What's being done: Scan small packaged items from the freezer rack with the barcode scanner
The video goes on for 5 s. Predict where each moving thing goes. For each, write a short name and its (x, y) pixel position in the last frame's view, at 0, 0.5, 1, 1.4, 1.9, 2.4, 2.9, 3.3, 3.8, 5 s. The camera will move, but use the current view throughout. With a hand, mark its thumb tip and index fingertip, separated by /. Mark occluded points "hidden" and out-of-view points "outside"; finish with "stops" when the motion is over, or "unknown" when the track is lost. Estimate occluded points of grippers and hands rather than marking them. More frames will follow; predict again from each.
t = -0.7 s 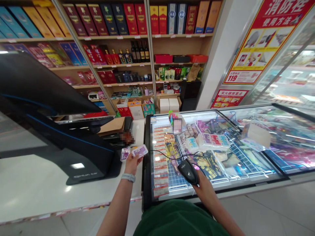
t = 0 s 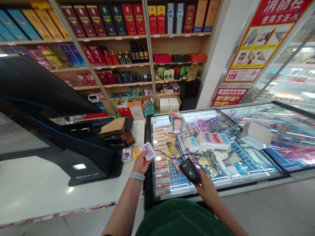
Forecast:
black handheld barcode scanner: (190, 171) (190, 171) (190, 171) (190, 171) (190, 171) (190, 170) (189, 169) (187, 167) stops
small clear pack with purple label: (148, 151) (153, 151) (156, 149) (157, 147) (158, 143) (160, 141) stops
left hand: (148, 151)/(147, 149) (157, 157)/(154, 151) (157, 154)/(154, 149) (156, 153)/(152, 148) (157, 150)/(153, 144) (158, 146)/(155, 141) (158, 146)/(156, 140) stops
right hand: (198, 183)/(193, 171) (198, 184)/(193, 172) (198, 183)/(193, 173) (198, 182)/(194, 175) (199, 183)/(193, 172) (198, 182)/(193, 170) (197, 181)/(192, 170) (196, 179)/(191, 170) (194, 176)/(189, 167) (194, 176)/(190, 168)

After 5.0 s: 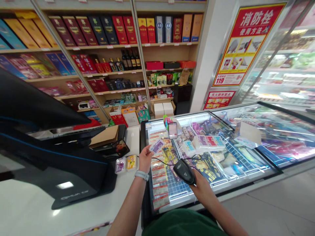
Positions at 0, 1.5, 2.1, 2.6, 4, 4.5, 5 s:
black handheld barcode scanner: (184, 172) (186, 171) (186, 172) (186, 172) (187, 172) (189, 173) (192, 174)
small clear pack with purple label: (157, 147) (159, 147) (159, 147) (160, 147) (161, 148) (165, 149) (175, 151)
left hand: (155, 152)/(152, 146) (156, 152)/(154, 146) (156, 152)/(154, 146) (157, 152)/(154, 146) (159, 154)/(156, 148) (163, 154)/(160, 151) (173, 155)/(171, 154)
right hand: (193, 183)/(188, 175) (195, 183)/(189, 173) (195, 184)/(190, 175) (195, 184)/(190, 175) (195, 184)/(190, 173) (197, 186)/(192, 175) (199, 186)/(194, 175)

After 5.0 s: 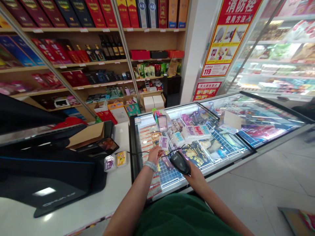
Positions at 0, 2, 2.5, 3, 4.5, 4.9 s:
small clear pack with purple label: (163, 143) (179, 137) stops
left hand: (162, 147)/(161, 146) (177, 138)/(176, 137) (174, 146)/(173, 143) (154, 154)/(153, 149) (124, 166)/(127, 159) (124, 162)/(125, 160)

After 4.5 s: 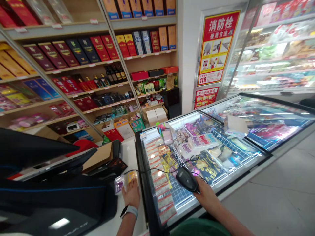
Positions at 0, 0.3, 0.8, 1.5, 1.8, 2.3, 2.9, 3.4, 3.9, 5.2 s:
black handheld barcode scanner: (187, 179) (186, 179) (195, 169) (201, 164) (202, 164) (198, 164) (194, 164) (195, 165) stops
small clear pack with yellow label: (131, 178) (131, 177) (158, 164) (172, 162) (177, 162) (170, 155) (167, 153) stops
left hand: (134, 187)/(136, 179) (133, 183)/(134, 181) (155, 170)/(153, 168) (166, 163)/(166, 159) (175, 167)/(170, 159) (169, 164)/(163, 156) (163, 160)/(158, 155) stops
right hand: (196, 192)/(189, 181) (196, 191)/(189, 181) (201, 179)/(196, 171) (207, 174)/(202, 165) (208, 175)/(202, 165) (205, 174)/(199, 166) (202, 174)/(197, 165) (203, 175)/(197, 167) (203, 176)/(197, 168) (200, 176)/(193, 166)

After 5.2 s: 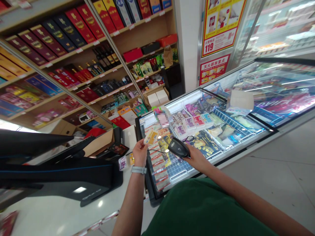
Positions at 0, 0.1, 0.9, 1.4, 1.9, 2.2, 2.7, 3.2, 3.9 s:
small clear pack with yellow label: (151, 137) (151, 137) (151, 137) (151, 137) (151, 137) (152, 137) (152, 138) (157, 139) (165, 138)
left hand: (149, 144)/(145, 140) (149, 144)/(145, 139) (149, 143)/(146, 139) (149, 144)/(146, 140) (149, 144)/(146, 140) (150, 143)/(146, 140) (151, 144)/(148, 140) (155, 144)/(151, 140) (164, 142)/(161, 139)

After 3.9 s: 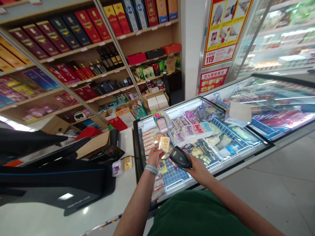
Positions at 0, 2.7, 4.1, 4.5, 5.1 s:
black handheld barcode scanner: (180, 158) (180, 157) (178, 159) (175, 161) (173, 163)
small clear pack with yellow label: (164, 144) hidden (180, 137) stops
right hand: (186, 166)/(182, 158) (187, 165)/(183, 159) (185, 167)/(180, 158) (182, 168)/(178, 163) (180, 170)/(176, 165)

